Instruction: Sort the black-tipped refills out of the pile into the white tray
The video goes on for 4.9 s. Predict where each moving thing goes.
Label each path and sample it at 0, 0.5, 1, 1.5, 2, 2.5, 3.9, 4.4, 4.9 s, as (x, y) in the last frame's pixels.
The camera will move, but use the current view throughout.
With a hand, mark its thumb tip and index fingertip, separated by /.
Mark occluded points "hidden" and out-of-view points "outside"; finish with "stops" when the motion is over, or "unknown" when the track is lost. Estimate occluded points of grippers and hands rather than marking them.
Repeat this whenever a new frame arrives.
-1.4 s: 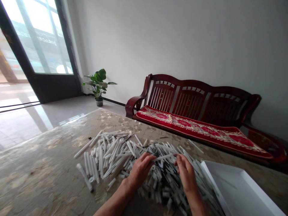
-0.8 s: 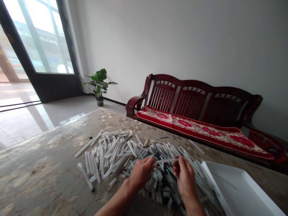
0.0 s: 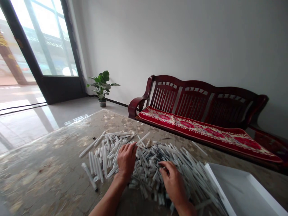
translucent white pen barrel: hidden hidden hidden (161, 165) (162, 164) (162, 163) (156, 157) (151, 155) (149, 155)
left hand: (137, 147)/(137, 144) (129, 151)/(135, 144) (137, 156)/(141, 153) (161, 168)/(161, 167) (161, 166)/(160, 165) (160, 165)/(159, 164) (154, 158)/(156, 159) (147, 151)/(147, 151) (149, 151)/(147, 153)
right hand: (161, 167)/(159, 164) (156, 173)/(150, 172) (158, 170)/(154, 169) (164, 163)/(164, 173) (168, 162)/(167, 164) (169, 162)/(167, 162) (171, 164)/(167, 160) (167, 163)/(162, 163) (162, 166)/(158, 167)

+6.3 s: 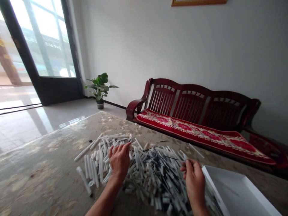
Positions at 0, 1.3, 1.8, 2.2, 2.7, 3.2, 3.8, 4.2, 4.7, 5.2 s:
translucent white pen barrel: hidden hidden (144, 153) (151, 160) stops
left hand: (129, 147)/(131, 143) (138, 156)/(138, 157) (146, 151)/(144, 152) (154, 159)/(151, 159) (154, 158)/(151, 160) (154, 159)/(150, 160) (154, 159)/(151, 161) (153, 159)/(150, 162) (151, 157)/(148, 160) (151, 157)/(148, 160)
right hand: (187, 159)/(185, 162) (174, 164)/(172, 168) (166, 164)/(161, 171) (163, 166)/(161, 175) (164, 166)/(160, 171) (164, 166)/(162, 166) (166, 165)/(161, 171) (164, 168)/(161, 166) (165, 168)/(163, 165) (167, 166)/(164, 168)

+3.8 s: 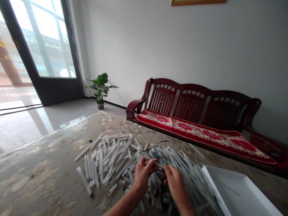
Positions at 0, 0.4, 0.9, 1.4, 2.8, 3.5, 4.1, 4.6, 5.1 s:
translucent white pen barrel: hidden hidden hidden hidden hidden hidden (143, 152) (150, 159) (151, 160)
left hand: (154, 159)/(151, 161) (152, 159)/(150, 162) (151, 157)/(148, 160) (151, 157)/(148, 160) (135, 153)/(135, 153) (142, 162)/(138, 164) (144, 154)/(142, 161) (150, 155)/(148, 157) (151, 157)/(149, 158)
right hand: (165, 164)/(161, 171) (164, 168)/(161, 166) (165, 168)/(163, 165) (166, 166)/(164, 168) (170, 164)/(169, 165) (159, 171)/(156, 172) (158, 170)/(155, 172) (160, 167)/(155, 175) (164, 165)/(159, 174)

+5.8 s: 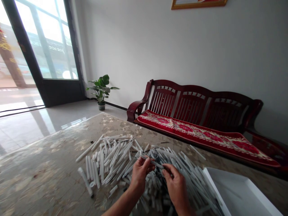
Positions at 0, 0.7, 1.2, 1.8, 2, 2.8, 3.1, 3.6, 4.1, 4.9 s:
translucent white pen barrel: (152, 161) (153, 162) (153, 162) (152, 162) (151, 162) (132, 150) (128, 145) hidden hidden hidden
left hand: (151, 158)/(149, 160) (152, 159)/(150, 161) (151, 159)/(150, 161) (150, 157)/(148, 161) (151, 158)/(149, 162) (133, 149)/(136, 149) (128, 149)/(130, 142) (142, 164)/(144, 160) (150, 156)/(149, 155) (151, 158)/(150, 161)
right hand: (164, 168)/(161, 166) (164, 167)/(160, 170) (163, 167)/(160, 169) (163, 167)/(161, 168) (163, 168)/(162, 170) (172, 168)/(169, 169) (169, 168)/(166, 167) (168, 168)/(164, 169) (161, 168)/(158, 177) (162, 168)/(159, 173)

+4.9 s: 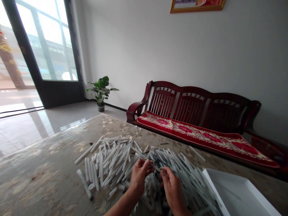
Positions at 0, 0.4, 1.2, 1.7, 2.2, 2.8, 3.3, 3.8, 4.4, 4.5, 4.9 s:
translucent white pen barrel: (149, 162) (149, 163) (150, 164) (150, 164) (150, 163) (132, 156) hidden hidden hidden hidden hidden
translucent white pen barrel: hidden hidden hidden hidden hidden hidden (146, 153) (164, 174) (129, 150) (128, 149) hidden
left hand: (150, 159)/(149, 163) (151, 160)/(149, 163) (150, 160)/(149, 163) (151, 160)/(149, 163) (149, 159)/(148, 163) (134, 151)/(134, 156) (148, 159)/(149, 159) (162, 177)/(164, 177) (130, 154)/(134, 146) (125, 154)/(129, 145) (136, 157)/(142, 151)
right hand: (162, 169)/(158, 175) (163, 169)/(159, 171) (163, 169)/(161, 168) (163, 168)/(159, 173) (162, 169)/(161, 168) (176, 166)/(174, 169) (163, 169)/(162, 166) (171, 166)/(167, 170) (165, 168)/(160, 174) stops

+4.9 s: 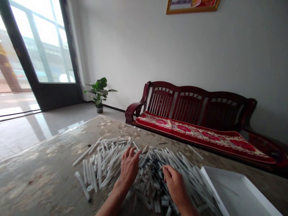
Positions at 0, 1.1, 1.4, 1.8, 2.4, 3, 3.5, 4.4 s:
translucent white pen barrel: hidden hidden (139, 144) (149, 162) (148, 164) stops
left hand: (135, 158)/(140, 151) (137, 150)/(138, 149) (143, 148)/(140, 144) (156, 164)/(153, 163) (153, 164)/(153, 168) (154, 165)/(154, 167) stops
right hand: (164, 167)/(159, 171) (165, 167)/(161, 173) (163, 167)/(159, 173) (160, 169)/(158, 179) (158, 172)/(155, 172) (161, 169)/(156, 172) (160, 170)/(156, 173) (160, 171)/(157, 169)

